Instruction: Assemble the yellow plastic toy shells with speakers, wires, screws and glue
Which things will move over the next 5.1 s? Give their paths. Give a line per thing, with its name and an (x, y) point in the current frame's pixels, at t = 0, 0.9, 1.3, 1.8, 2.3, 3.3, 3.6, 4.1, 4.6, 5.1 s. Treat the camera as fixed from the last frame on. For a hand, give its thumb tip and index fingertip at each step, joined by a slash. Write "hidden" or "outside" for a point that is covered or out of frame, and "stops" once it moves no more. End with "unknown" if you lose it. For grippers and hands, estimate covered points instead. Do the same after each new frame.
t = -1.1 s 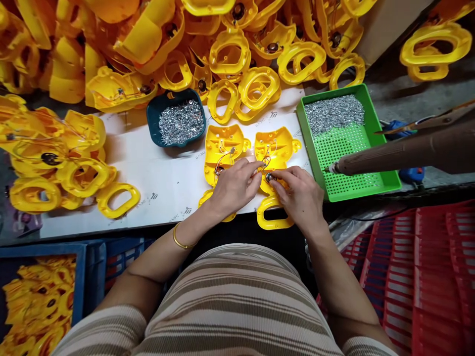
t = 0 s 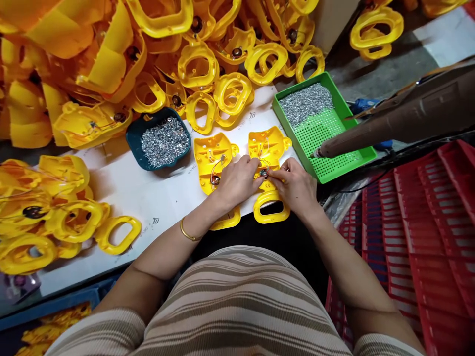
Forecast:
left hand: (260, 175)/(255, 168) (255, 182)/(253, 181) (268, 191)/(268, 189) (271, 196)/(263, 191) (275, 220)/(268, 199) (264, 218)/(269, 198) (259, 182)/(255, 168) (203, 178)/(201, 173) (212, 180)/(212, 173) (222, 180)/(223, 175)
right hand: (269, 175)/(268, 174) (276, 186)/(268, 182) (269, 188)/(263, 181) (267, 187)/(266, 186) (271, 184)/(268, 181) (274, 199)/(263, 186) (280, 194)/(267, 181) (255, 187)/(245, 182) (226, 177)/(227, 175) (218, 165)/(216, 164)

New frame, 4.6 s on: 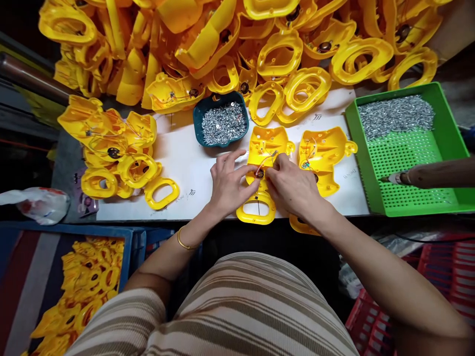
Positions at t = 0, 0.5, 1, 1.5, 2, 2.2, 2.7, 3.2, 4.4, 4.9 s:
small round speaker with wires: (259, 173) (259, 171) (262, 164) (267, 170) (263, 173) stops
left hand: (254, 176)/(256, 170) (266, 179)/(268, 174) (264, 153)/(254, 166) (253, 161)/(250, 161) (256, 177)/(253, 166) (255, 177)/(253, 164) (260, 176)/(253, 148) (260, 176)/(257, 141) (248, 169)/(247, 161) (254, 175)/(253, 180)
right hand: (269, 178)/(269, 176) (270, 163)/(265, 161) (263, 171)/(262, 160) (267, 173)/(271, 169) (266, 175)/(272, 173) (267, 175)/(272, 172) (267, 174)/(269, 172) (270, 175)/(270, 177) (275, 176)/(271, 168) (263, 184)/(258, 182)

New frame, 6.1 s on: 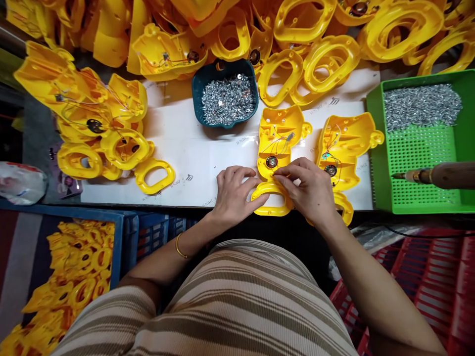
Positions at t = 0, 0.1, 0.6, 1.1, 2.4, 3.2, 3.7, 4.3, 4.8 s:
yellow toy shell with loop handle: (275, 156) (275, 156) (275, 156) (281, 164) (285, 178) stops
tiny green circuit board: (290, 136) (290, 136) (290, 136) (290, 136) (305, 157) (298, 160) stops
left hand: (264, 191)/(260, 184) (263, 189)/(259, 184) (265, 192)/(262, 187) (282, 164)/(276, 152) (296, 164)/(299, 158) (294, 164)/(292, 156) (292, 164)/(289, 159) stops
right hand: (276, 173)/(274, 173) (275, 173)/(274, 173) (284, 196)/(272, 178) (283, 200)/(270, 185) (306, 162)/(298, 160) (297, 165)/(296, 160) (297, 165)/(295, 160) (298, 165)/(294, 160) (299, 165)/(290, 160)

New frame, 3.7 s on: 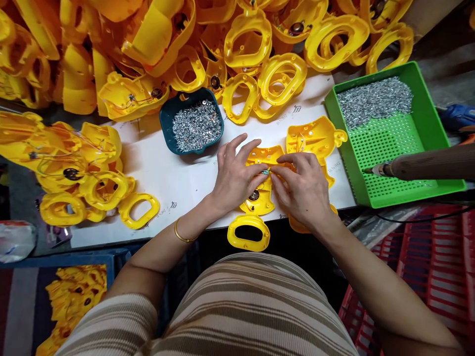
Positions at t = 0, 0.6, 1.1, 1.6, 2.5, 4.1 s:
yellow toy shell with loop handle: (259, 192) (260, 192) (259, 192) (259, 192) (259, 192) (252, 199)
left hand: (267, 172)/(265, 167) (265, 173)/(266, 168) (266, 171)/(267, 166) (266, 171)/(268, 166) (265, 171)/(268, 169) (265, 180)/(262, 177)
right hand: (271, 174)/(270, 169) (272, 174)/(269, 169) (273, 173)/(265, 169) (273, 174)/(266, 170) (424, 243)/outside outside

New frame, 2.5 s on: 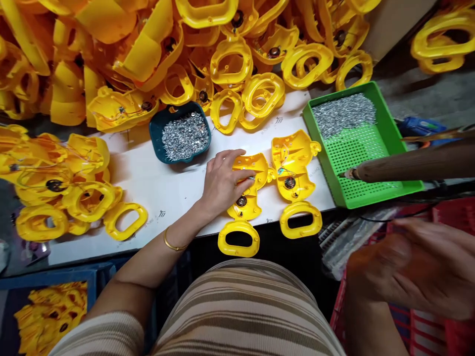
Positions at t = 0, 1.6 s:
brown electric screwdriver: (416, 164) outside
right hand: (384, 234)/(423, 220) outside

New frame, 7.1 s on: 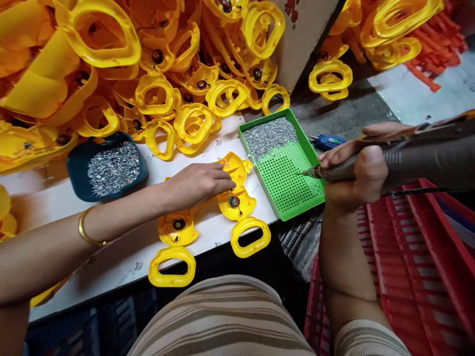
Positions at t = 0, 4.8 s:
brown electric screwdriver: (401, 160) (321, 128)
left hand: (226, 185)/(228, 189) (232, 170)/(233, 171)
right hand: (377, 143)/(368, 131) (239, 157)/(244, 130)

